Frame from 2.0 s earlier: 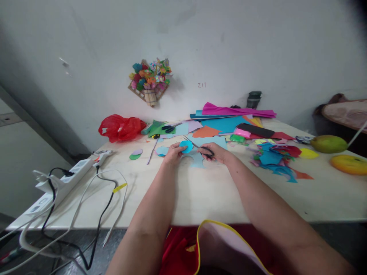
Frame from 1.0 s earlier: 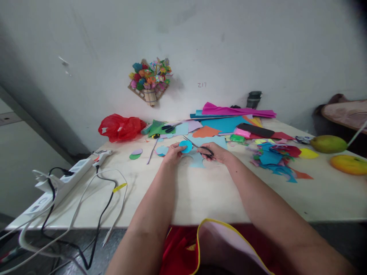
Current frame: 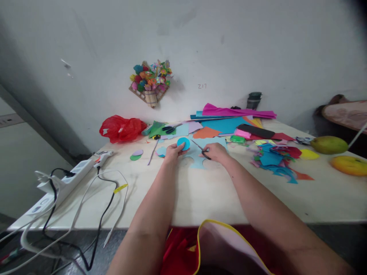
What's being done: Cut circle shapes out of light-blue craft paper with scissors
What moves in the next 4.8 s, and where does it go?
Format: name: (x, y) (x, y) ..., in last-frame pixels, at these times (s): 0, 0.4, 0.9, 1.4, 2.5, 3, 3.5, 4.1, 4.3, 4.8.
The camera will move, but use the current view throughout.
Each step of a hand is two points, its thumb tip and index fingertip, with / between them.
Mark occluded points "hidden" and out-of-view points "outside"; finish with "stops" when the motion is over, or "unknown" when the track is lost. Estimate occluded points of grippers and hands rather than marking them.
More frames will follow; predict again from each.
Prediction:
black-handled scissors: (202, 150) (202, 154) (203, 158) (203, 158) (203, 158) (203, 158) (203, 158) (204, 160) (205, 161) (209, 164)
bright blue circle template: (183, 144) (186, 145) (189, 146) (191, 147) (192, 146) (199, 142) (203, 145) (199, 151) (198, 151) (202, 147)
light-blue paper circle: hidden hidden hidden hidden (192, 151) (159, 143) (166, 151) stops
left hand: (186, 143)/(185, 146) (186, 140)/(186, 146) (188, 141)/(188, 147) (189, 143)/(189, 148) (189, 146)/(186, 142) (165, 149)/(163, 145) (187, 152)/(183, 149) (186, 153)/(185, 149) (186, 154)/(186, 148) (189, 154)/(185, 149)
right hand: (199, 156)/(203, 153) (202, 159)/(204, 155) (197, 151)/(196, 150) (196, 151)/(196, 150) (195, 149)/(195, 148) (201, 145)/(201, 144) (208, 147)/(203, 144) (201, 156)/(199, 149) (202, 157)/(200, 151) (208, 152)/(203, 149)

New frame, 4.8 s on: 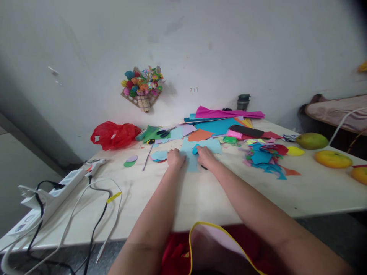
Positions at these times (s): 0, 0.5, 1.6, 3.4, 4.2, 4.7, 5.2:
black-handled scissors: (204, 166) (218, 158) (223, 155) stops
bright blue circle template: (196, 150) (219, 141) (190, 148) (182, 144) (186, 144) (191, 145) (191, 146)
light-blue craft paper sheet: (193, 148) (198, 151) (194, 152) (179, 140) (188, 138) (191, 141) (193, 143)
left hand: (184, 157)/(180, 153) (184, 156)/(182, 153) (186, 151)/(188, 147) (183, 140)/(182, 146) (187, 142)/(186, 145) stops
right hand: (202, 154)/(197, 151) (221, 148)/(219, 144) (196, 154)/(190, 148) (180, 154)/(183, 160) (188, 142)/(190, 148) (191, 144)/(196, 144) (190, 143)/(195, 145)

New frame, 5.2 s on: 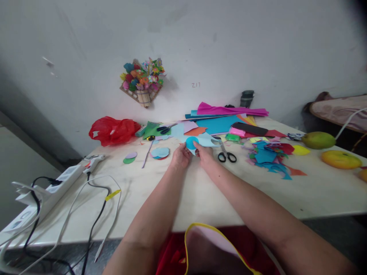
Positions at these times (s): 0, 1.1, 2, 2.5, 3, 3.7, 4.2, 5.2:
left hand: (187, 142)/(188, 141) (190, 139)/(185, 148) (190, 141)/(187, 146) (190, 141)/(187, 147) (191, 141)/(187, 148) (191, 142)/(187, 149) (192, 141)/(187, 149) (186, 140)/(188, 143)

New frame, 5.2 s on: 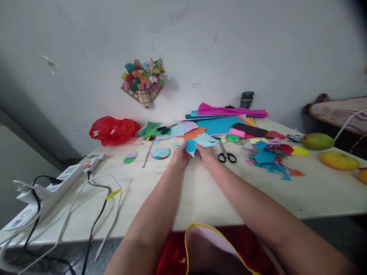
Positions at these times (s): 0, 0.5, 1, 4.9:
black-handled scissors: (225, 154) (225, 154) (225, 154) (198, 151)
bright blue circle template: (192, 145) (191, 147) (191, 147) (181, 143)
light-blue craft paper sheet: (200, 141) (199, 141) (199, 142) (185, 135)
left hand: (187, 140)/(189, 144) (191, 144)/(189, 146) (193, 143)/(188, 150) (181, 138)/(178, 142)
right hand: (195, 144)/(198, 145) (194, 144)/(197, 144) (192, 144)/(197, 144) (190, 150)/(198, 155)

